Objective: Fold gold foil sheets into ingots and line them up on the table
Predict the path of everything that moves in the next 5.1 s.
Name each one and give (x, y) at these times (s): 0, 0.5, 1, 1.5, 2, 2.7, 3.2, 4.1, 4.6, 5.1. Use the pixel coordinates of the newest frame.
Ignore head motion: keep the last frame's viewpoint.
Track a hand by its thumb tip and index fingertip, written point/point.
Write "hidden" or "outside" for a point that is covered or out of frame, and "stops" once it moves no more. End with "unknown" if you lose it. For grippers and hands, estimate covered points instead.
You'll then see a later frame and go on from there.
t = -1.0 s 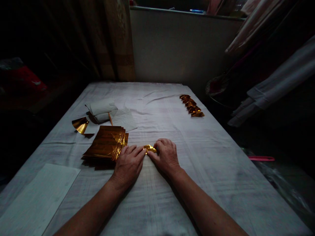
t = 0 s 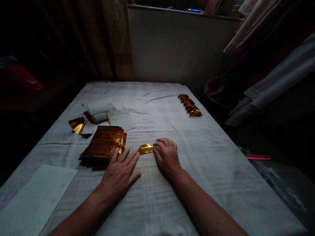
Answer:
folded gold foil ingot: (146, 149) (147, 144) (147, 144) (151, 141) (148, 144) (148, 145) (144, 142) (149, 146) stops
left hand: (141, 170)/(140, 155) (142, 161)/(143, 149) (138, 161)/(139, 150) (154, 155)/(154, 144) (146, 162)/(143, 147) (149, 149)/(147, 139) (150, 149)/(148, 142) (141, 148)/(144, 141) (143, 150)/(145, 151) (142, 153)/(144, 153)
right hand: (155, 148)/(153, 145) (150, 159)/(149, 145) (153, 157)/(153, 144) (154, 157)/(153, 144) (153, 157)/(153, 145) (155, 158)/(151, 157) (159, 154)/(155, 154) (156, 156)/(150, 148) (151, 158)/(149, 156) (150, 152)/(152, 155)

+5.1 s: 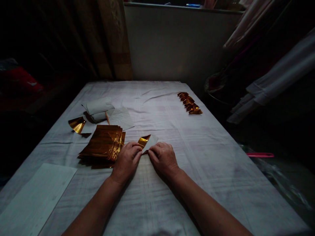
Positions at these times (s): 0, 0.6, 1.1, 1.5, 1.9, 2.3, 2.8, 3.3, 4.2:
right hand: (149, 151)/(150, 154) (149, 149)/(151, 152) (150, 150)/(150, 150) (150, 149)/(150, 150) (163, 145)/(158, 141) (163, 144)/(158, 138) (154, 148)/(152, 148) stops

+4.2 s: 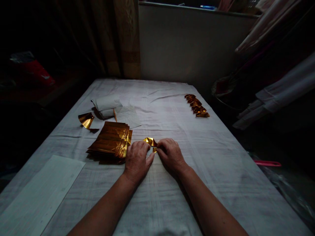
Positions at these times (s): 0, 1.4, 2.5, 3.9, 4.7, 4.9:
left hand: (152, 152)/(150, 152) (142, 150)/(144, 145) (145, 154)/(146, 152) (144, 148)/(144, 147) (152, 158)/(149, 143) (153, 159)/(148, 143)
right hand: (158, 148)/(157, 149) (157, 148)/(154, 146) (153, 155)/(153, 148) (156, 144)/(156, 144) (153, 150)/(148, 142) (152, 155)/(148, 143)

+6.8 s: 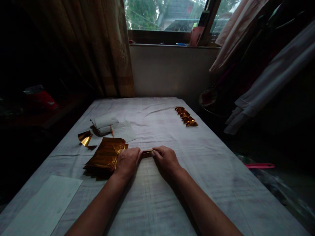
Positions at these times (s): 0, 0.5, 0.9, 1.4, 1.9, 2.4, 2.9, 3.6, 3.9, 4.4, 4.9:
folded gold foil ingot: (147, 153) (149, 140) stops
left hand: (141, 152)/(138, 156) (142, 139)/(143, 140) (143, 139)/(144, 142) (142, 139)/(143, 143) (142, 139)/(143, 142) (142, 139)/(144, 143) (143, 139)/(143, 143) (143, 139)/(144, 143) (142, 139)/(144, 144) (143, 139)/(143, 142) (145, 140)/(144, 140)
right hand: (154, 152)/(151, 150) (155, 138)/(152, 138) (156, 137)/(153, 137) (156, 137)/(153, 137) (156, 137)/(153, 138) (156, 137)/(153, 138) (155, 138)/(152, 140) (154, 137)/(151, 140) (154, 138)/(151, 140) (155, 136)/(152, 138) (157, 137)/(154, 137)

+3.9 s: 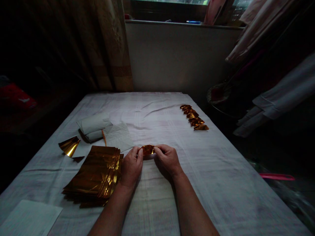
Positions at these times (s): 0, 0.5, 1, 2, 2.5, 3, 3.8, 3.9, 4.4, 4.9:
folded gold foil ingot: (148, 151) (149, 151) (150, 149) (203, 135) (205, 133) stops
gold foil sheet with white back: (94, 170) (94, 170) (94, 170) (94, 170) (94, 170) (94, 170) (94, 170) (94, 170) (84, 172) (84, 170)
left hand: (141, 150)/(142, 154) (141, 149)/(142, 152) (144, 150)/(143, 149) (142, 151)/(143, 150) (143, 151)/(144, 150) (142, 151)/(143, 150) (143, 152)/(146, 150) (145, 154)/(147, 152) (120, 158)/(116, 146) (114, 163)/(117, 149)
right hand: (155, 148)/(151, 151) (156, 146)/(153, 148) (159, 146)/(156, 145) (214, 139)/(212, 136) (213, 134)/(211, 132) (213, 132)/(214, 127) (181, 150)/(178, 144) (178, 153)/(174, 147) (178, 154)/(174, 149) (179, 154)/(174, 150)

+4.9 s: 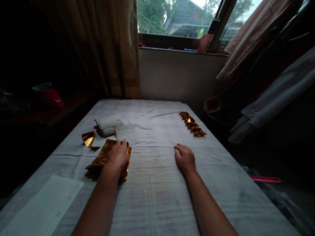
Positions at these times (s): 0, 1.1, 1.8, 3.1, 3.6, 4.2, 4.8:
gold foil sheet with white back: (102, 155) (102, 157) (144, 143) (151, 158) (151, 161) (154, 156) (154, 156)
left hand: (124, 153)/(126, 143) (120, 150)/(123, 142) (142, 144)/(143, 144) (142, 160)/(143, 145) (148, 162)/(147, 153) (154, 155)/(155, 149) (153, 173)/(156, 163)
right hand: (177, 150)/(174, 148) (177, 150)/(173, 148) (177, 149)/(174, 146) (156, 174)/(153, 163) (157, 176)/(151, 166) (157, 158)/(156, 153) (161, 155)/(162, 144)

